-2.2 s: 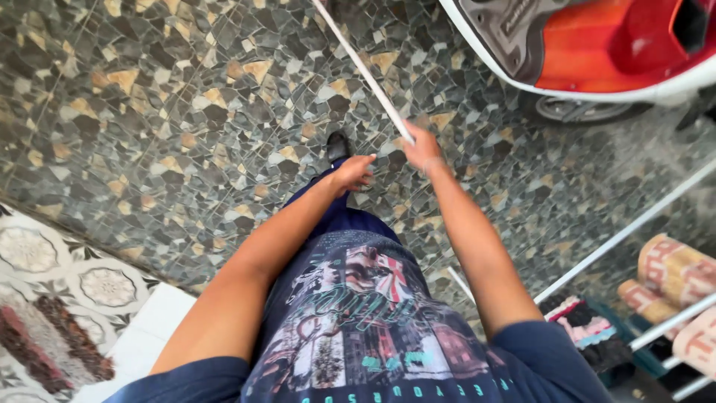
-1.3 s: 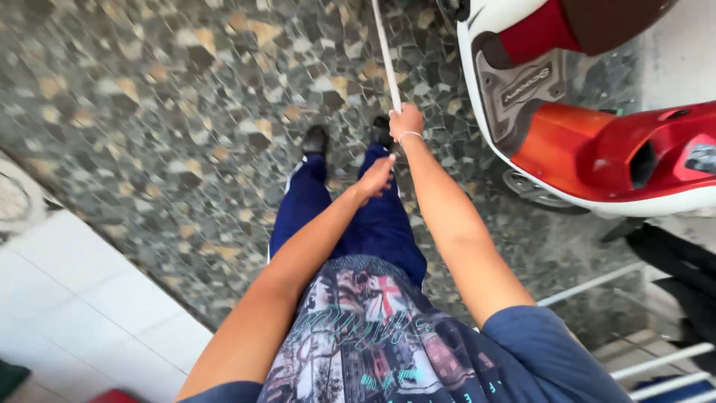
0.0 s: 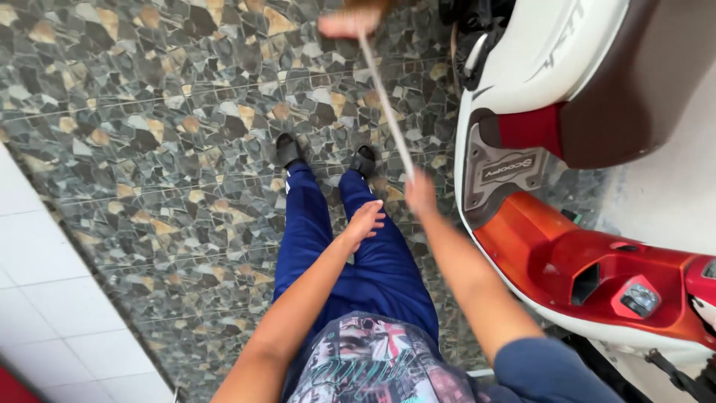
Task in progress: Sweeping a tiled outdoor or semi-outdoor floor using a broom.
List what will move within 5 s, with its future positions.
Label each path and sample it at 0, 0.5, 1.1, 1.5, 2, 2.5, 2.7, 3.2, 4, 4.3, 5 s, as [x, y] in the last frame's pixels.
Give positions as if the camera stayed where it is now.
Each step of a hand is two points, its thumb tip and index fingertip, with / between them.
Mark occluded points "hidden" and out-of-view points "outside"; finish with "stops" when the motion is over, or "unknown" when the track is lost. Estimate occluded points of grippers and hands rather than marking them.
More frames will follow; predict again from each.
broom with white handle and pink head: [378, 87] [381, 135] [376, 119] [359, 149] [349, 181] [342, 211] [332, 198] [367, 233] [350, 215] [345, 225] [284, 160]
left hand: [381, 202]/[382, 203] [376, 202]/[378, 202] [349, 204]/[353, 201] [337, 215]/[340, 209] [322, 228]/[327, 217] [317, 242]/[324, 233] [318, 247]/[323, 239] [349, 292]/[352, 276] [334, 287]/[339, 268] [320, 268]/[327, 255] [286, 219]/[299, 204]
right hand: [407, 178]/[413, 166] [418, 237]/[420, 230] [396, 185]/[390, 196] [377, 223]/[384, 227] [363, 241]/[358, 246] [346, 252]/[349, 254] [342, 241]/[344, 246] [348, 243]/[346, 242] [326, 240]/[330, 238] [330, 285]/[331, 274] [280, 222]/[284, 205]

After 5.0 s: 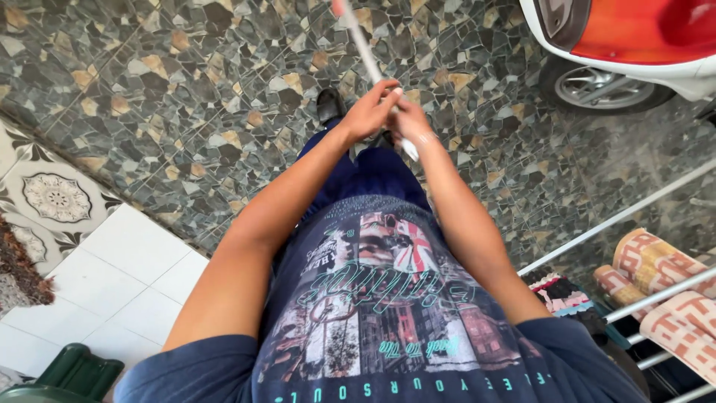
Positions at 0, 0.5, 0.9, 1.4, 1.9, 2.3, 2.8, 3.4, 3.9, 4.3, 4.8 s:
broom with white handle and pink head: [362, 47] [405, 89] [446, 42] [399, 31] [454, 51] [489, 3] outside outside [495, 2] outside outside
left hand: [395, 93]/[396, 81] [403, 145]/[392, 115] [426, 147]/[419, 122] [413, 116]/[407, 103] [436, 94]/[427, 78] [466, 88]/[456, 79] [463, 81]/[452, 77] [482, 64]/[467, 57] [479, 62]/[465, 60] [484, 35]/[474, 38] [485, 1]/[468, 3]
right hand: [387, 110]/[381, 97] [388, 118]/[395, 120] [435, 125]/[434, 118] [416, 98]/[416, 98] [438, 92]/[446, 87] [492, 93]/[489, 80] [475, 37]/[472, 35] [467, 47]/[465, 47] [467, 58]/[476, 59] [509, 44]/[503, 34] [471, 6]/[464, 2]

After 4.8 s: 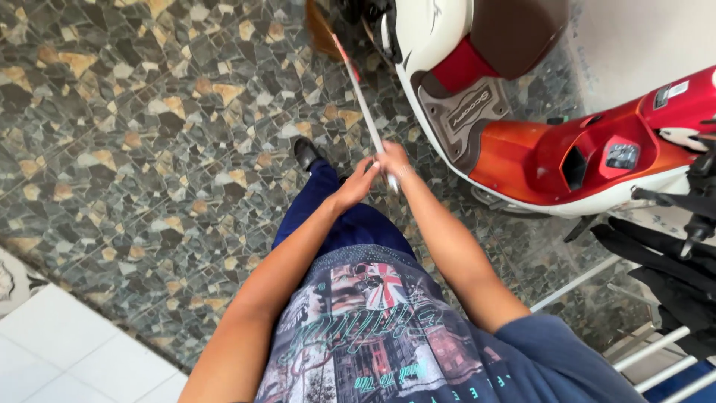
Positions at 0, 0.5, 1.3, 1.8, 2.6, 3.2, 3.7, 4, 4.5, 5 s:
broom with white handle and pink head: [359, 96] [350, 89] [379, 73] [389, 82] [354, 56] [355, 93] [345, 86] [321, 22] [272, 69] [266, 86]
left hand: [376, 165]/[371, 157] [356, 149]/[353, 144] [393, 135]/[389, 137] [415, 144]/[406, 142] [409, 148]/[407, 150] [389, 145]/[391, 145] [363, 127]/[366, 126] [359, 131]/[364, 133] [327, 95]/[333, 92] [298, 90]/[300, 85]
right hand: [377, 155]/[372, 150] [358, 129]/[357, 134] [398, 122]/[396, 123] [400, 132]/[401, 132] [396, 97]/[402, 100] [388, 139]/[392, 147] [399, 136]/[404, 146] [346, 48]/[355, 47] [357, 79]/[355, 76] [291, 45]/[298, 34]

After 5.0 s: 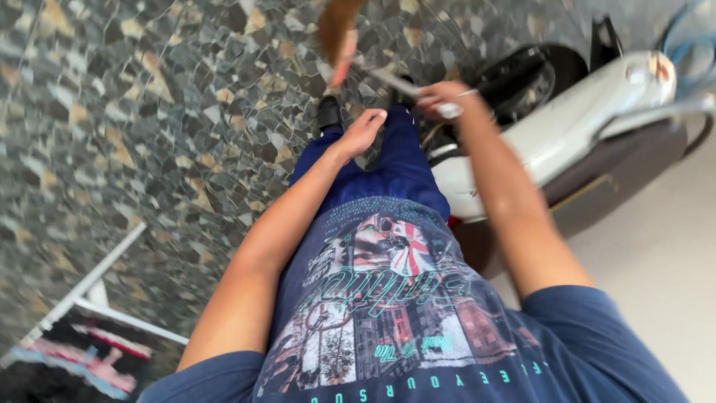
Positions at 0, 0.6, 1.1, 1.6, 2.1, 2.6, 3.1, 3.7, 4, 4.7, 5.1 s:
broom with white handle and pink head: [376, 73] [368, 76] [422, 25] [455, 1] [355, 76] [377, 33] outside [313, 35] [335, 4] outside [264, 18]
left hand: [384, 112]/[387, 110] [431, 94]/[428, 87] [430, 84]/[427, 80] [432, 85]/[430, 82] [409, 84]/[410, 77] [403, 76]/[403, 71] [360, 93]/[360, 88] [322, 99]/[324, 90] [321, 99]/[325, 90] [305, 78]/[305, 72] [323, 22]/[328, 23]
right hand: [418, 91]/[429, 98] [424, 89]/[424, 97] [473, 64]/[479, 69] [481, 27]/[475, 23] [392, 77]/[391, 85] [432, 43]/[420, 43] [405, 7]/[407, 14] [358, 24]/[358, 28] [379, 23]/[377, 27] outside [314, 12]/[320, 15]

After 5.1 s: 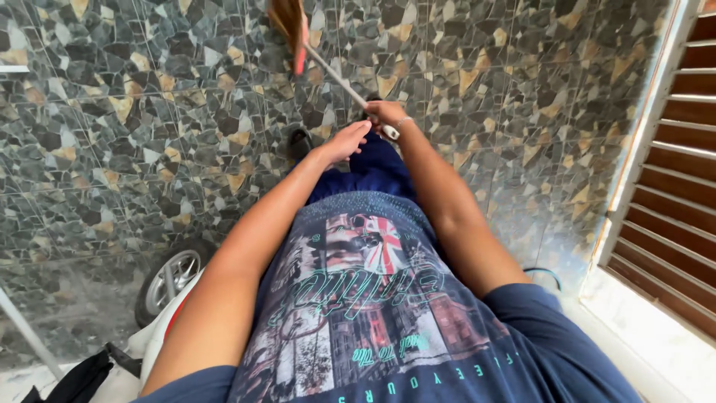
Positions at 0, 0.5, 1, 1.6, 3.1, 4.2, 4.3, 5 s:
broom with white handle and pink head: [331, 73] [432, 56] [427, 61] [393, 54] [390, 23] outside outside outside
left hand: [369, 123]/[369, 121] [399, 107]/[396, 107] [412, 96]/[407, 97] [424, 90]/[415, 88] [414, 68]/[411, 75] outside/[379, 10] outside/[385, 5] outside
right hand: [366, 104]/[368, 107] [446, 103]/[444, 98] [452, 87]/[448, 89] [420, 78]/[420, 84] [418, 49]/[417, 55] [466, 18]/[465, 21] [451, 14]/[448, 12] outside

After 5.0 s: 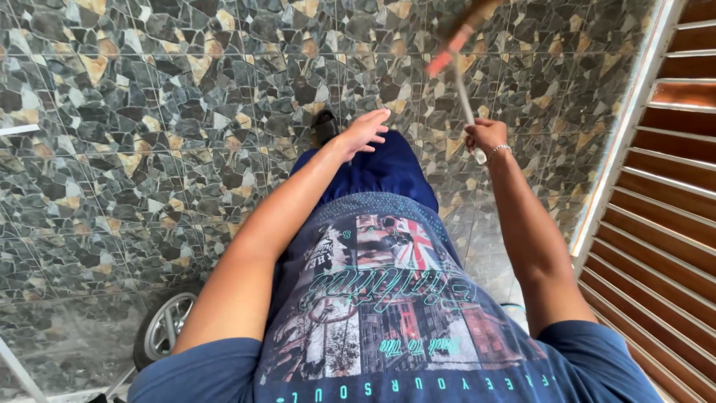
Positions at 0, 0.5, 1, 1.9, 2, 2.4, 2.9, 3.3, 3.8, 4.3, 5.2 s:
broom with white handle and pink head: [460, 83] [351, 61] [445, 35] [418, 23] [415, 28] [511, 23] [425, 19] outside outside outside outside
left hand: [385, 114]/[385, 112] [365, 93]/[365, 96] [412, 80]/[405, 85] [469, 70]/[461, 80] [469, 68]/[461, 78] [472, 63]/[455, 74] [450, 51]/[439, 67] [432, 27]/[421, 42] outside/[378, 11] outside/[390, 15] outside
right hand: [466, 128]/[465, 124] [382, 86]/[380, 89] [470, 85]/[468, 85] [449, 67]/[447, 67] [439, 68]/[439, 71] [529, 72]/[528, 74] [448, 52]/[448, 60] [467, 48]/[464, 45] [434, 21]/[434, 25] outside/[378, 2] outside

